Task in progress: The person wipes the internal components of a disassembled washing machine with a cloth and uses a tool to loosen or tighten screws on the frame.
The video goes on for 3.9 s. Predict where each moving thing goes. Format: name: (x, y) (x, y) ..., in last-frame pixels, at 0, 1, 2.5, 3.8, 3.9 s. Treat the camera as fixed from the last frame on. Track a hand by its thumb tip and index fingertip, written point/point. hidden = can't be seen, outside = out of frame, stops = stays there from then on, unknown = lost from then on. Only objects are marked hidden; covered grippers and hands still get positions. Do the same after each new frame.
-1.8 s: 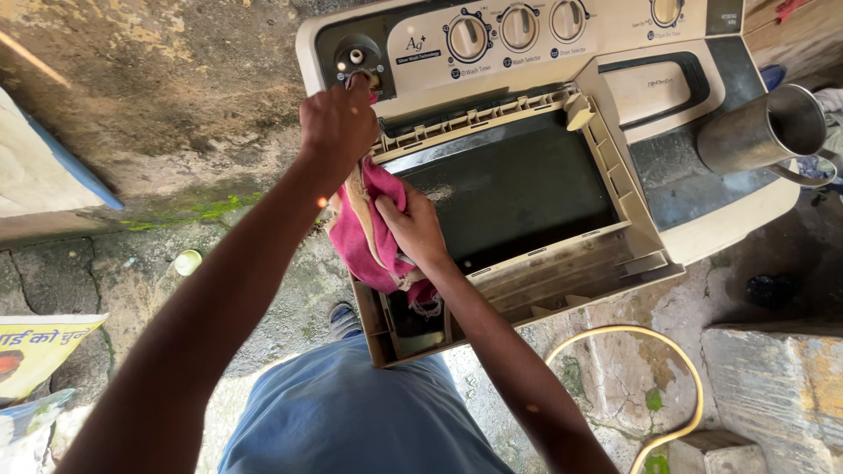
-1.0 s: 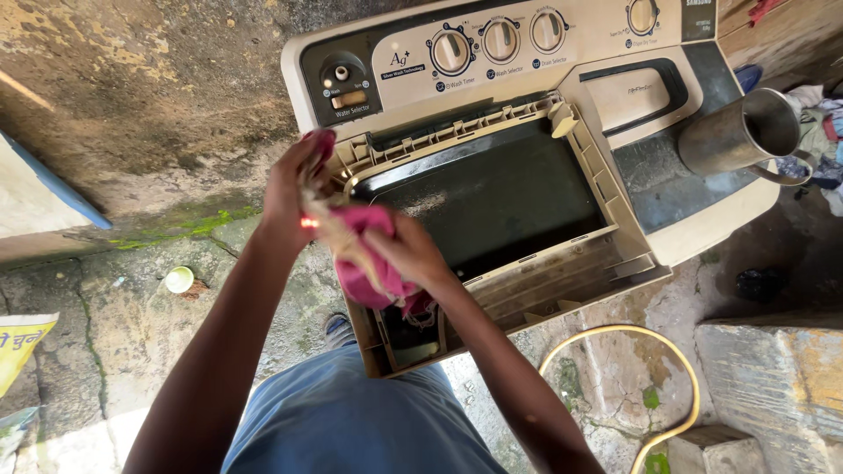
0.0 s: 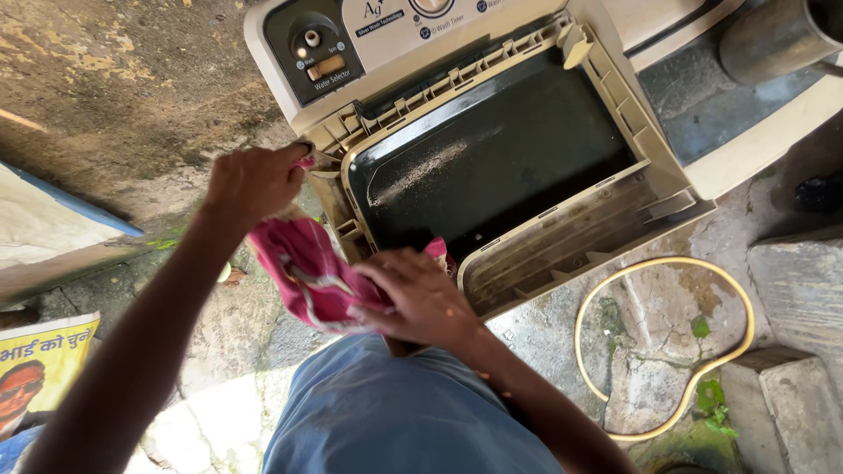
pink and beige cloth: (314, 270) (332, 234) (341, 236) (339, 223) (339, 223)
left hand: (299, 163)/(305, 154) (279, 156)/(304, 149) (281, 153)/(317, 144) (273, 147)/(297, 126) (272, 153)/(294, 124)
right hand: (352, 313)/(356, 265) (460, 233)/(478, 180) (456, 234)/(473, 181) stops

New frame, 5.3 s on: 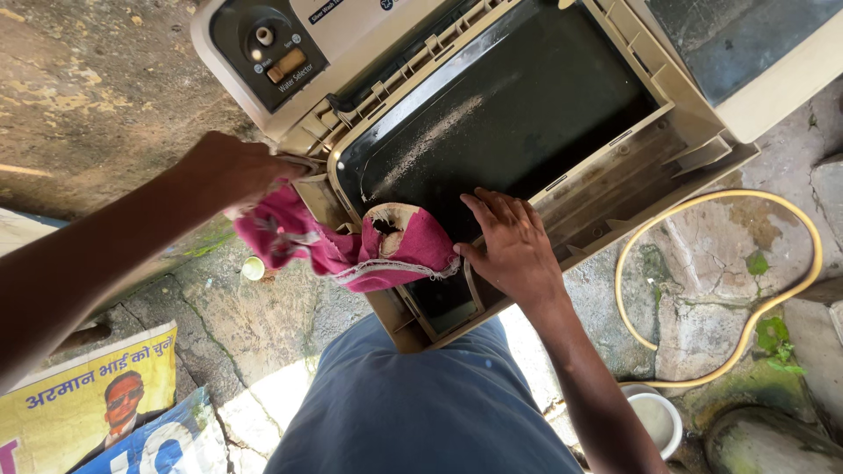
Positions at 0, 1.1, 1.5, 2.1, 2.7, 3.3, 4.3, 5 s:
pink and beige cloth: (342, 245) (342, 243) (347, 252) (353, 252) (352, 249) (362, 248) stops
left hand: (253, 198)/(293, 172) (288, 172)/(306, 163) (290, 192)/(298, 186) (271, 188)/(277, 164) (239, 173)/(244, 162) (286, 167)/(281, 156) (290, 147)/(290, 167) (320, 178)/(313, 152)

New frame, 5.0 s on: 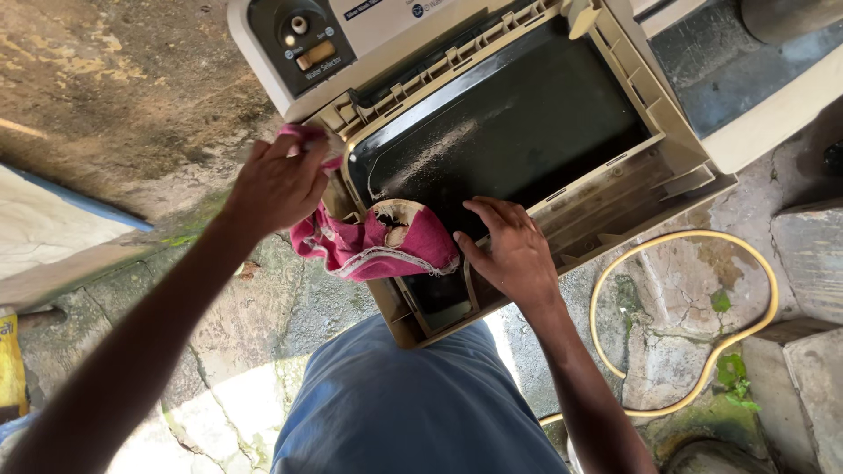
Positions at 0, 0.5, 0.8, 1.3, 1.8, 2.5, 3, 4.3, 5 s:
pink and beige cloth: (362, 240) (361, 240) (365, 244) (373, 240) (365, 240) (337, 239) (336, 217) (350, 204) (357, 178)
left hand: (325, 168)/(320, 143) (320, 169)/(314, 157) (334, 174)/(330, 167) (323, 167)/(310, 173) (320, 146)/(323, 155) (227, 179)/(252, 188) (281, 158)/(282, 142) (341, 198)/(356, 189) (352, 222)/(363, 221)
right hand: (458, 237)/(471, 203) (460, 235)/(471, 201) (458, 237)/(470, 198) (465, 233)/(475, 198) (464, 236)/(473, 208) (441, 235)/(449, 208) (375, 253)/(416, 226) (363, 236)/(377, 249) (363, 239)/(380, 243)

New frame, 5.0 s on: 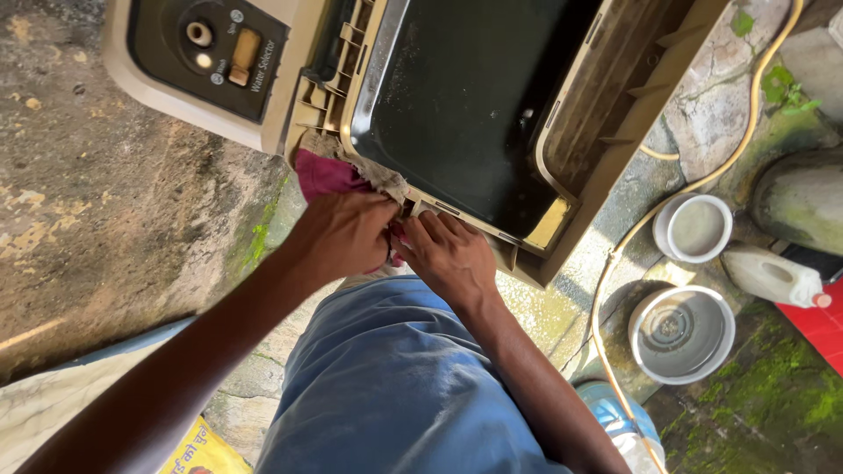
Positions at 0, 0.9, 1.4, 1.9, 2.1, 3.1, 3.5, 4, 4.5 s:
pink and beige cloth: (349, 184) (364, 192) (360, 197) (357, 197) (356, 200) (345, 219) (297, 249) (324, 253) (333, 240)
left hand: (373, 229)/(381, 221) (381, 227)/(395, 203) (373, 232)/(382, 211) (371, 225)/(387, 188) (365, 234)/(381, 204) (333, 245)/(333, 215) (185, 273)/(195, 264) (233, 248)/(255, 238) (270, 221)/(285, 200)

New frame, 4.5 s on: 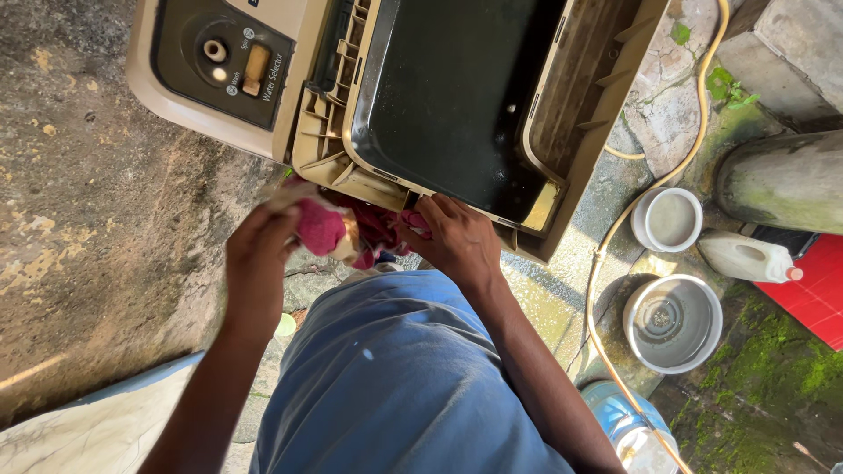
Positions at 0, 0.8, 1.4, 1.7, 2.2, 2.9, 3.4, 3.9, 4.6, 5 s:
pink and beige cloth: (345, 229) (375, 234) (378, 230) (370, 232) (342, 225) (359, 231) (364, 231) (370, 232) (381, 244) (376, 243)
left hand: (286, 214)/(298, 194) (341, 216)/(332, 196) (346, 224)/(341, 182) (335, 208)/(320, 213) (316, 191)/(331, 190) (349, 218)/(364, 208) (350, 220)/(372, 199) (347, 224)/(355, 189) (381, 233)/(387, 218) (372, 224)/(401, 199)

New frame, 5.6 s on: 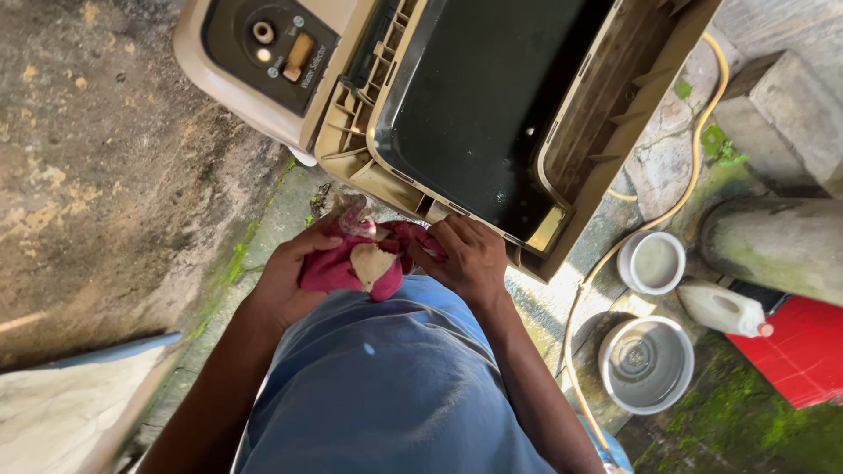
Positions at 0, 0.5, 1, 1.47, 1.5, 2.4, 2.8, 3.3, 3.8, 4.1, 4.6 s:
pink and beige cloth: (364, 257) (373, 242) (364, 236) (362, 241) (362, 241) (369, 235) (360, 237) (365, 218) (396, 231) (400, 234) (381, 228)
left hand: (336, 239)/(365, 204) (350, 221)/(367, 197) (333, 194)/(340, 199) (324, 208)/(320, 201) (325, 207)/(322, 201) (304, 219)/(313, 222) (290, 240)/(297, 250) (339, 211)/(336, 227) (375, 221)/(353, 209) (364, 223)/(364, 198) (365, 223)/(352, 204)
right hand: (413, 238)/(432, 239) (418, 230)/(437, 230) stops

